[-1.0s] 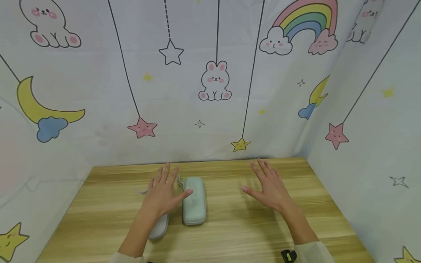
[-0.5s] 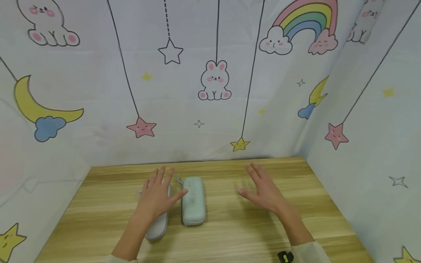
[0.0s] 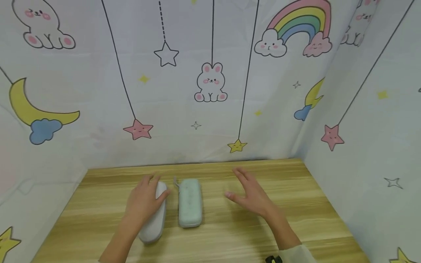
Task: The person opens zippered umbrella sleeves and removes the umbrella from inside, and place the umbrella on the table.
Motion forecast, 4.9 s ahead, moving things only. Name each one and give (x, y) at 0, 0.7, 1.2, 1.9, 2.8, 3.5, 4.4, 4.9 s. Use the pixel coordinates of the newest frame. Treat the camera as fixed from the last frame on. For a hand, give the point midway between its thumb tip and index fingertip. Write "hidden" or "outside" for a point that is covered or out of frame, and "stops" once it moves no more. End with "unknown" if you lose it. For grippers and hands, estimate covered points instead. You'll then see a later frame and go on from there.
white zippered umbrella case: (154, 212) (154, 212) (154, 212) (154, 212) (155, 214) (157, 213) (175, 203) (176, 202)
mint green zippered umbrella case: (190, 202) (190, 202) (190, 202) (190, 202) (190, 204) (190, 204) (208, 200) (224, 196)
left hand: (162, 182) (149, 188) (148, 190) (155, 189) (154, 196) (156, 195) (173, 188) (174, 188)
right hand: (226, 180) (206, 187) (195, 192) (194, 193) (189, 197) (187, 200) (204, 196) (221, 192)

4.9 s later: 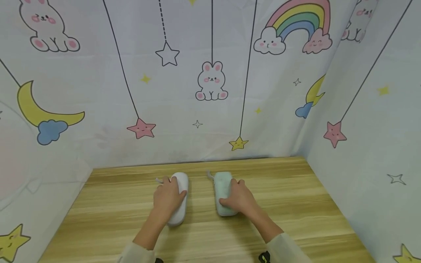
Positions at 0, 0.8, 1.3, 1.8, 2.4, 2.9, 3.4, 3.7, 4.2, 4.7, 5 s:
mint green zippered umbrella case: (226, 194) (237, 194) stops
left hand: (177, 185) (178, 186) (178, 188) (173, 186) (171, 187) (174, 193) (176, 193) (176, 193) (176, 193) (178, 194) (178, 195)
right hand: (222, 189) (234, 191) (235, 190) (222, 186) (197, 188) (192, 195) (187, 197) (184, 198) (185, 200) (191, 199) (196, 198)

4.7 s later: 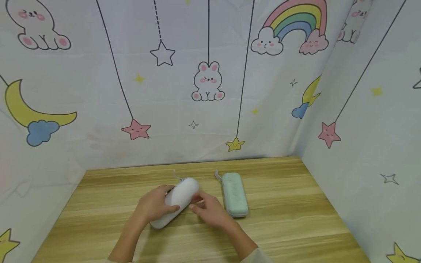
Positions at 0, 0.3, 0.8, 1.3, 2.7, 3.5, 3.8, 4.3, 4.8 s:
right hand: (188, 201) (193, 199) (196, 195) (194, 186) (190, 184) (193, 183) (193, 184) (195, 183) (197, 183)

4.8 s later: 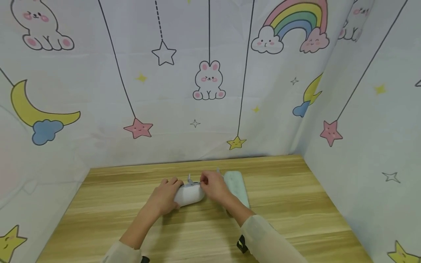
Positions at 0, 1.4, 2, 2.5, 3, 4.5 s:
right hand: (198, 182) (202, 184) (203, 186) (204, 189) stops

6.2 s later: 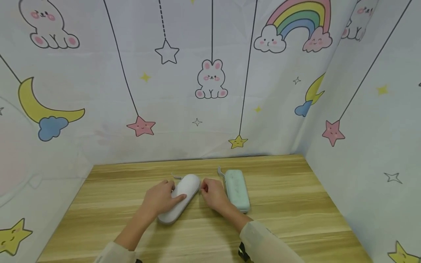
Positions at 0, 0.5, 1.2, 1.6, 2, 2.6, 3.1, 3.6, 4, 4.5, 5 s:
white zippered umbrella case: (179, 199) (184, 200) stops
left hand: (177, 192) (179, 191) (180, 191) (190, 190) (192, 190) unknown

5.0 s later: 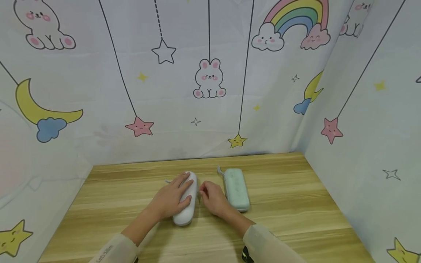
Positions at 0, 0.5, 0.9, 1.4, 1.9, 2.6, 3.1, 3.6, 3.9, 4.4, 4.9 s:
right hand: (197, 190) (196, 191) (197, 193) (197, 197) (197, 199) (196, 203) (196, 208) (194, 212) (193, 214) (193, 216) (191, 220)

